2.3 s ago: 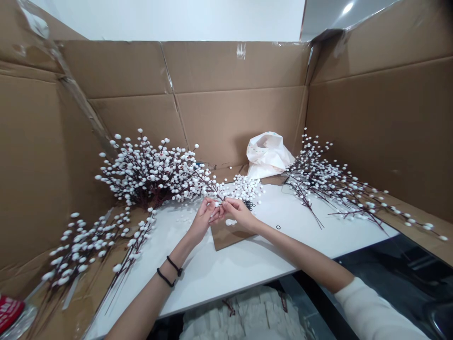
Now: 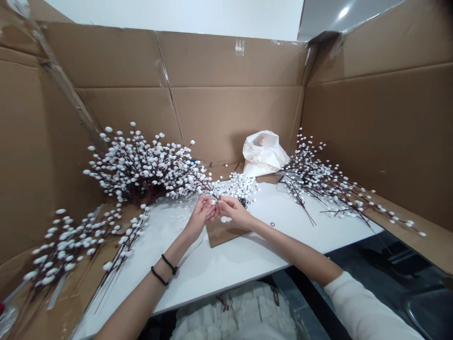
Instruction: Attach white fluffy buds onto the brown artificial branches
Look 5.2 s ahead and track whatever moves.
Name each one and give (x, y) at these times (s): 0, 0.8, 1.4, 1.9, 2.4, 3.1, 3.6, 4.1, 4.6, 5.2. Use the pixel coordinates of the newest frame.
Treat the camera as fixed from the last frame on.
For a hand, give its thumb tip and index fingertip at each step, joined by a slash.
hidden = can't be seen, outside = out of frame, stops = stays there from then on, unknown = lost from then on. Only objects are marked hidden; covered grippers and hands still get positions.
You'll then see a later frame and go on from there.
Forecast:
brown branch with white buds: (213, 195) (213, 196) (213, 191) (213, 192) (218, 190) (228, 191) (230, 191) (232, 201) (229, 204) (229, 207)
left hand: (212, 199)/(211, 205) (214, 200)/(212, 206) (214, 197)/(212, 202) (215, 199)/(214, 202) (222, 204)/(224, 202) (214, 204)/(214, 198) (213, 198)/(213, 200) (214, 198)/(212, 193) (216, 201)/(213, 198) (215, 201)/(213, 198)
right hand: (218, 202)/(221, 213) (219, 203)/(221, 215) (221, 197)/(223, 210) (222, 192)/(216, 198) (222, 190)/(214, 200) (229, 188)/(227, 189) (228, 186)/(230, 193) (225, 199)/(229, 205) (223, 200)/(223, 206) (222, 204)/(223, 208)

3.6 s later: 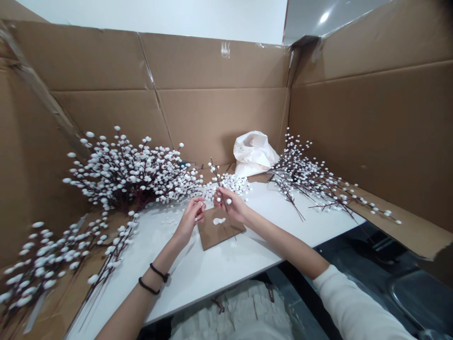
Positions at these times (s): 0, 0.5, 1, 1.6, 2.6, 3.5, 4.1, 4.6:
brown branch with white buds: (221, 194) (223, 204) (220, 206) (220, 209) (220, 211) (219, 208) (224, 210) (226, 212)
left hand: (204, 201)/(204, 203) (204, 202)/(202, 196) (207, 204)/(204, 201) (206, 204)/(204, 201) (206, 207)/(205, 206) (207, 208)/(205, 205) (215, 212)/(214, 209) (205, 204)/(212, 201)
right hand: (218, 189)/(220, 195) (216, 202)/(220, 208) (213, 203)/(214, 209) (213, 207)/(214, 211) (212, 209)/(215, 214) (217, 195)/(216, 206) (215, 193)/(210, 197) (216, 197)/(212, 202)

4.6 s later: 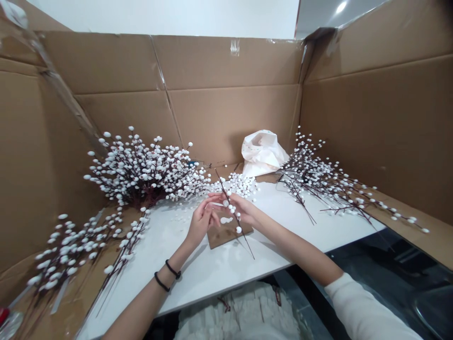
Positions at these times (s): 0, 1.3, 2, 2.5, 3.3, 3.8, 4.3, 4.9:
brown branch with white buds: (233, 212) (234, 216) (234, 217) (233, 218) (233, 223) (232, 222) (234, 221) (254, 197)
left hand: (213, 203)/(219, 199) (209, 202)/(209, 201) (209, 202)/(207, 201) (209, 203)/(207, 202) (209, 204)/(208, 204) (210, 204)/(209, 204) (207, 203)/(209, 201) (234, 196)/(236, 196)
right hand: (223, 196)/(219, 200) (219, 204)/(217, 206) (217, 206)/(217, 210) (216, 206)/(214, 210) (214, 209)/(213, 212) (215, 209)/(213, 213) (215, 207)/(214, 212) (248, 171)/(248, 175)

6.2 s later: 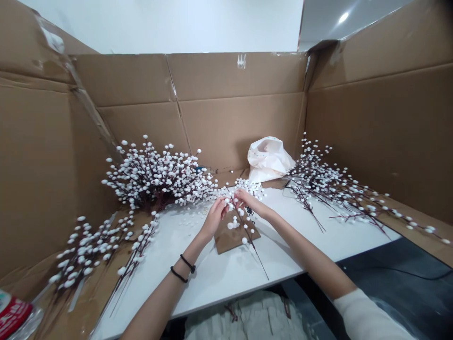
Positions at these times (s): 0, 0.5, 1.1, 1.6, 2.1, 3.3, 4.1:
brown branch with white buds: (244, 227) (249, 231) (260, 234) (253, 235) (246, 243) stops
left hand: (227, 200)/(230, 202) (227, 202)/(230, 207) (228, 203)/(223, 205) (235, 317)/(248, 330) outside (216, 203)/(218, 203) (220, 207)/(220, 207)
right hand: (235, 193)/(235, 199) (235, 197)/(237, 200) (235, 206)/(237, 210) (236, 203)/(239, 206) (232, 210)/(235, 213) (225, 211)/(226, 216) (225, 213)/(228, 218)

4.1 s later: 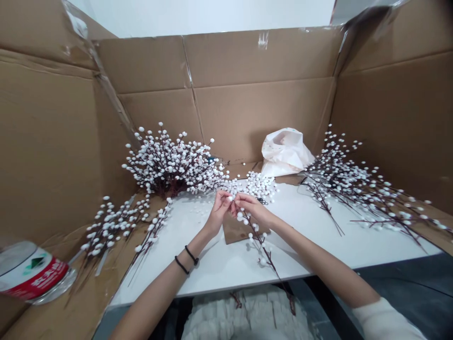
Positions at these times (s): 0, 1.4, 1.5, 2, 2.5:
right hand: (235, 204)/(237, 209) (234, 204)/(236, 214) (234, 204)/(236, 214) (234, 206)/(237, 216) (241, 194)/(241, 206)

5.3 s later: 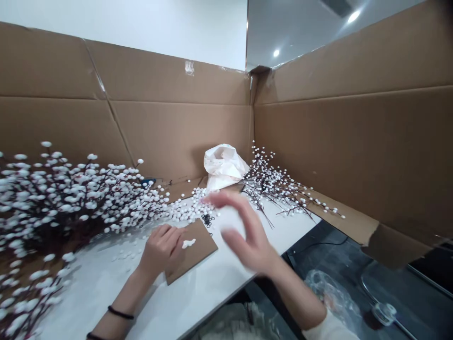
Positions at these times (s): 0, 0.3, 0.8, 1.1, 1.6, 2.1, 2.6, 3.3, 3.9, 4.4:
sparse brown branch with few buds: hidden hidden hidden hidden hidden hidden hidden hidden (286, 169) (235, 182)
left hand: (181, 236)/(186, 235) (177, 233)/(182, 233) (179, 235)/(185, 236) (181, 236)/(187, 238) (184, 237)/(190, 240) (187, 240)/(191, 243) (188, 241)/(192, 243) (190, 242)/(194, 244) (190, 242)/(194, 244) (173, 230)/(181, 223)

